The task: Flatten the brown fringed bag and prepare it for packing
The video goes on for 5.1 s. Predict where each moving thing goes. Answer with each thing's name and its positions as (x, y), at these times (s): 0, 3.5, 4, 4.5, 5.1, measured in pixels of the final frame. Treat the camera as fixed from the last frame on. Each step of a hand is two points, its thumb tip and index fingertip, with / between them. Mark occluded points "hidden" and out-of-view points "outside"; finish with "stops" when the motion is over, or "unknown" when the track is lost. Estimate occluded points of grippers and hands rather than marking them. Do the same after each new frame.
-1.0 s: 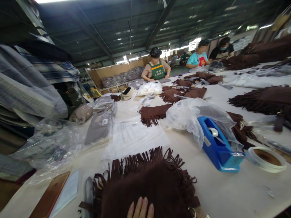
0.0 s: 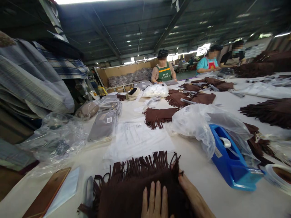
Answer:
brown fringed bag: (136, 193) hidden (130, 198) (136, 203) (139, 208)
plastic-wrapped strap: (88, 195) outside hidden hidden outside
brown paper hang tag: hidden hidden hidden (123, 188) outside
left hand: (162, 205)/(164, 189) outside (80, 217)/(102, 200) outside/(119, 192) (148, 216)/(141, 200)

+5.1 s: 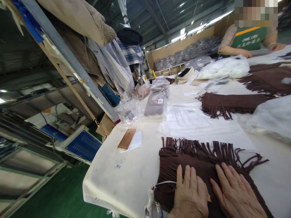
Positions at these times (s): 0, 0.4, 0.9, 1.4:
brown paper hang tag: (208, 197) (139, 169) (142, 167) (149, 168)
left hand: (211, 194)/(202, 177) (135, 159)/(137, 158) (147, 165)/(146, 162) (154, 176)/(154, 168)

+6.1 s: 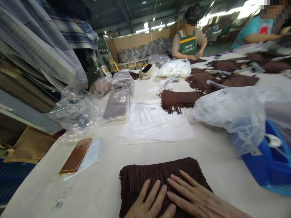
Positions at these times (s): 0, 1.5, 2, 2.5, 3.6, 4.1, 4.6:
brown fringed bag: (164, 188) (154, 179) (154, 179) (154, 179) (160, 172) (161, 168) (159, 166)
small clear plastic bag: hidden hidden (275, 217) outside (154, 161) (151, 162) (151, 163)
right hand: (189, 217)/(168, 196) (263, 107)/(257, 110) outside unknown

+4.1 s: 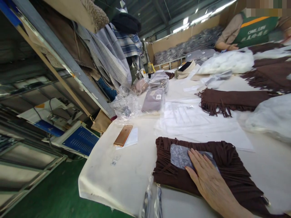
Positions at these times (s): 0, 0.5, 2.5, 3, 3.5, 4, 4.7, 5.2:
brown fringed bag: (198, 170) (195, 167) (201, 148) (196, 163) (170, 143) stops
plastic-wrapped strap: (152, 201) (164, 194) hidden (207, 171) (202, 158) hidden hidden hidden
small clear plastic bag: (189, 158) (189, 159) hidden (197, 159) hidden hidden hidden hidden
large translucent printed packing bag: (198, 123) (198, 123) (198, 123) (198, 123) (198, 123) (191, 119) (187, 117) (185, 112)

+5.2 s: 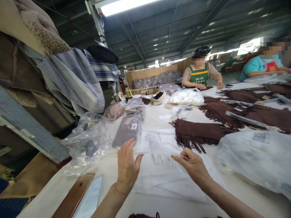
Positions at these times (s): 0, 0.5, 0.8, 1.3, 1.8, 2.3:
large translucent printed packing bag: (161, 160) (185, 180) (172, 157) (165, 158) (165, 161) (168, 162)
left hand: (139, 153)/(137, 146) (182, 188)/(174, 162) (158, 158)/(161, 155) (168, 185)/(168, 173) (157, 164)/(157, 171) (160, 165)/(159, 170)
right hand: (174, 155)/(186, 162) (179, 152)/(182, 160) (195, 165)/(191, 163) (175, 178)/(173, 179) (169, 194)/(177, 210) (184, 174)/(173, 163)

